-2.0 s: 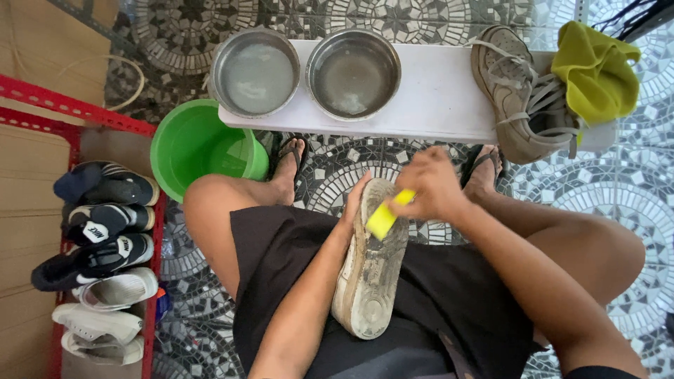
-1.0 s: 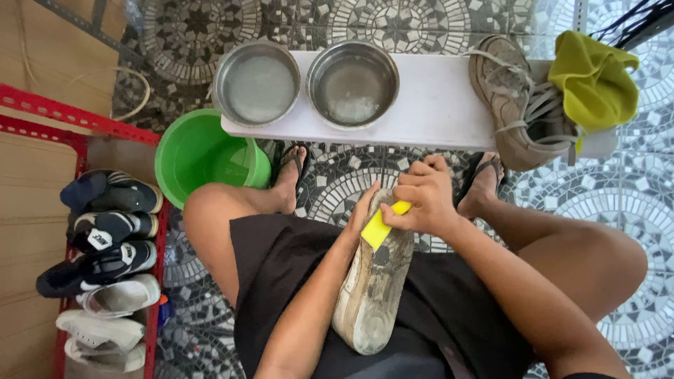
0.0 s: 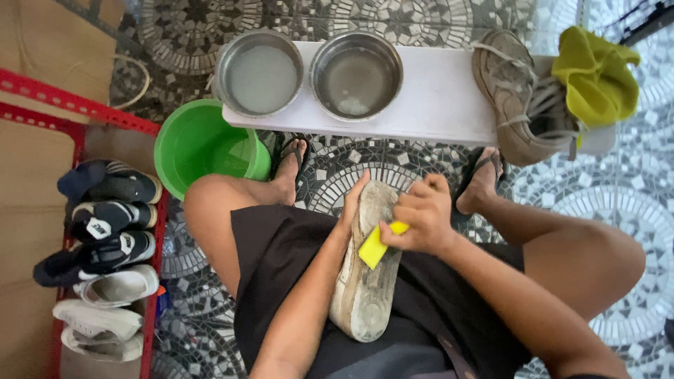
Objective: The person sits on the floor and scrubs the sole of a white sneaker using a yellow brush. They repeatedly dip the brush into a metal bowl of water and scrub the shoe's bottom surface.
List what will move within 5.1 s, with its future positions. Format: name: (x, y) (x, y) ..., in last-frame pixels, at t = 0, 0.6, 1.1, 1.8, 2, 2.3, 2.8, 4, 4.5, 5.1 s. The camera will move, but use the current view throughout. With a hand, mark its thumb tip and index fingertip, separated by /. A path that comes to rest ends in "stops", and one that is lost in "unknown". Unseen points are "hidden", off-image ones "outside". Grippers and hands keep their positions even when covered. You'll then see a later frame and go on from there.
yellow scrub brush: (386, 237) (385, 245) (398, 213) (385, 238) (397, 209) (396, 214) (392, 221) (397, 209) (387, 241) (385, 249)
left hand: (382, 169)/(397, 175) (374, 177)/(379, 179) (382, 177)/(388, 181) (377, 178)/(383, 183) (375, 178)/(380, 181) (371, 179)/(378, 182) (370, 179)/(377, 182) (371, 176)/(378, 181) (378, 180)/(385, 186) (369, 174)/(376, 180)
right hand: (375, 224)/(401, 224) (378, 228)/(400, 221) (388, 204)/(412, 204) (378, 214)/(397, 213) (388, 201)/(408, 201) (386, 203)/(406, 207) (387, 209)/(404, 216) (391, 199)/(407, 203) (375, 224)/(393, 224) (377, 221)/(390, 222)

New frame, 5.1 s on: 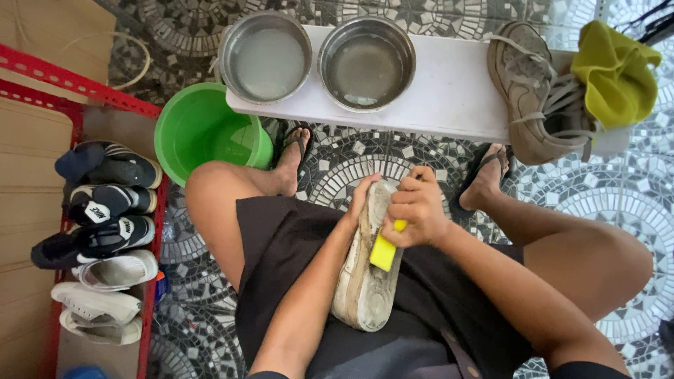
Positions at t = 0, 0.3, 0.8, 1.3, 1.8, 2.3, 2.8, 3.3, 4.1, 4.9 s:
yellow scrub brush: (392, 237) (389, 232) (406, 202) (394, 224) (390, 209) (399, 205) (388, 223) (397, 208) (388, 224) (393, 213)
right hand: (384, 209)/(398, 210) (382, 208)/(394, 209) (398, 189)/(410, 192) (393, 208)/(407, 213) (393, 190)/(407, 201) (398, 190)/(413, 201) (387, 205)/(411, 214) (390, 193)/(414, 204) (386, 202)/(403, 209) (389, 200)/(405, 207)

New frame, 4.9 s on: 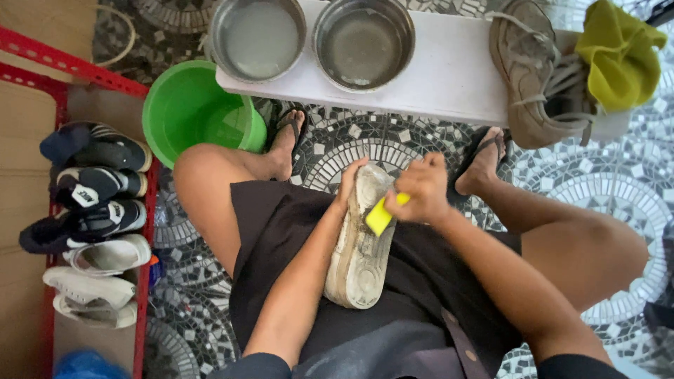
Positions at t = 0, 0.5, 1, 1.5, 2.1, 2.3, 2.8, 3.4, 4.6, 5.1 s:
dirty white sneaker: (361, 238) (362, 241) (363, 238) (371, 237) stops
yellow scrub brush: (391, 207) (394, 214) (393, 205) (432, 122) (384, 48) (380, 47) (378, 47) (383, 41) (281, 18) (401, 61)
left hand: (367, 158)/(373, 161) (366, 158)/(371, 160) (368, 158)/(373, 158) (382, 156)/(388, 156) (389, 163)/(406, 161) (389, 161)/(406, 155) (386, 146)/(408, 163) (385, 145)/(410, 164) (399, 142)/(412, 146) (398, 148)/(412, 157)
right hand: (386, 194)/(402, 201) (393, 197)/(409, 203) (390, 189)/(405, 196) (444, 118)/(436, 140) (389, 55)/(391, 41) (385, 54)/(389, 41) (381, 60)/(385, 48) (391, 48)/(394, 32) (295, 33)/(292, 16) (401, 73)/(388, 70)

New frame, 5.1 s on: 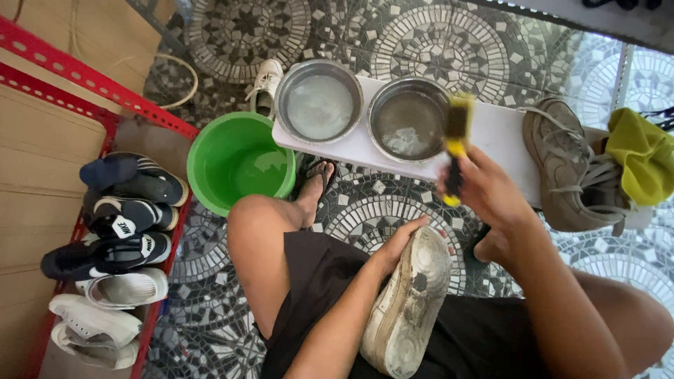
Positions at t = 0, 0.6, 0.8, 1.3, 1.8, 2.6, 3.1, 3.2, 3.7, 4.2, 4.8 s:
dirty white sneaker: (408, 302) (396, 305) (396, 304) (392, 303) (390, 304) (396, 310) (391, 315) (392, 308) (392, 309) (391, 305) (392, 302)
yellow scrub brush: (456, 145) (431, 273) (434, 268) (429, 273) (429, 264) (434, 250) (422, 287) (430, 267) (422, 275) (445, 248) (432, 268)
left hand: (440, 219)/(447, 225) (424, 222)/(429, 231) (425, 223)/(428, 233) (422, 225)/(423, 233) (418, 226)/(416, 233) (424, 231)/(415, 237) (421, 230)/(411, 234) (425, 233)/(416, 238) (424, 231)/(414, 235) (417, 225)/(412, 230) (418, 224)/(422, 230)
right hand: (456, 156)/(441, 151) (423, 264)/(449, 259) (429, 259)/(452, 257) (419, 264)/(441, 260) (422, 252)/(444, 253) (424, 242)/(445, 242) (415, 260)/(435, 254) (417, 257)/(438, 251) (419, 252)/(438, 252) (433, 241)/(453, 243) (424, 253)/(446, 259)

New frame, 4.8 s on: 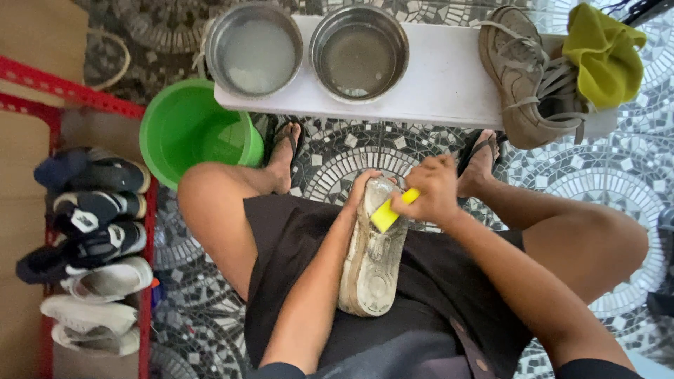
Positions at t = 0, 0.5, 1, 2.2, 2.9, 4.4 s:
yellow scrub brush: (397, 206) (386, 222) (399, 216) (405, 206) (406, 219) (412, 213)
right hand: (387, 192)/(411, 195) (386, 202)/(410, 207) (386, 207)/(408, 208) (392, 200)/(415, 201) (398, 205)/(421, 208) (408, 200)/(429, 206)

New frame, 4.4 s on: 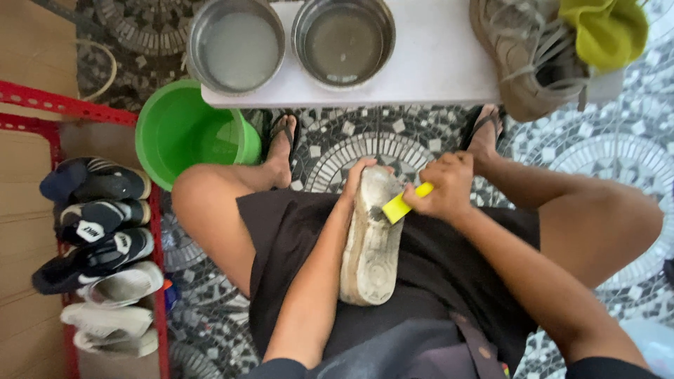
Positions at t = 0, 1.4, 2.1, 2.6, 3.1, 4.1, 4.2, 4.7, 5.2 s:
yellow scrub brush: (409, 200) (401, 217) (414, 199) (405, 222) (411, 197) (411, 196) (401, 211) (407, 203) (397, 214)
right hand: (403, 187)/(425, 191) (396, 200)/(419, 207) (407, 188)/(426, 196) (394, 205)/(415, 204) (398, 187)/(418, 184) (399, 186)/(417, 182) (396, 195)/(416, 191) (397, 191)/(414, 188) (390, 197)/(412, 194)

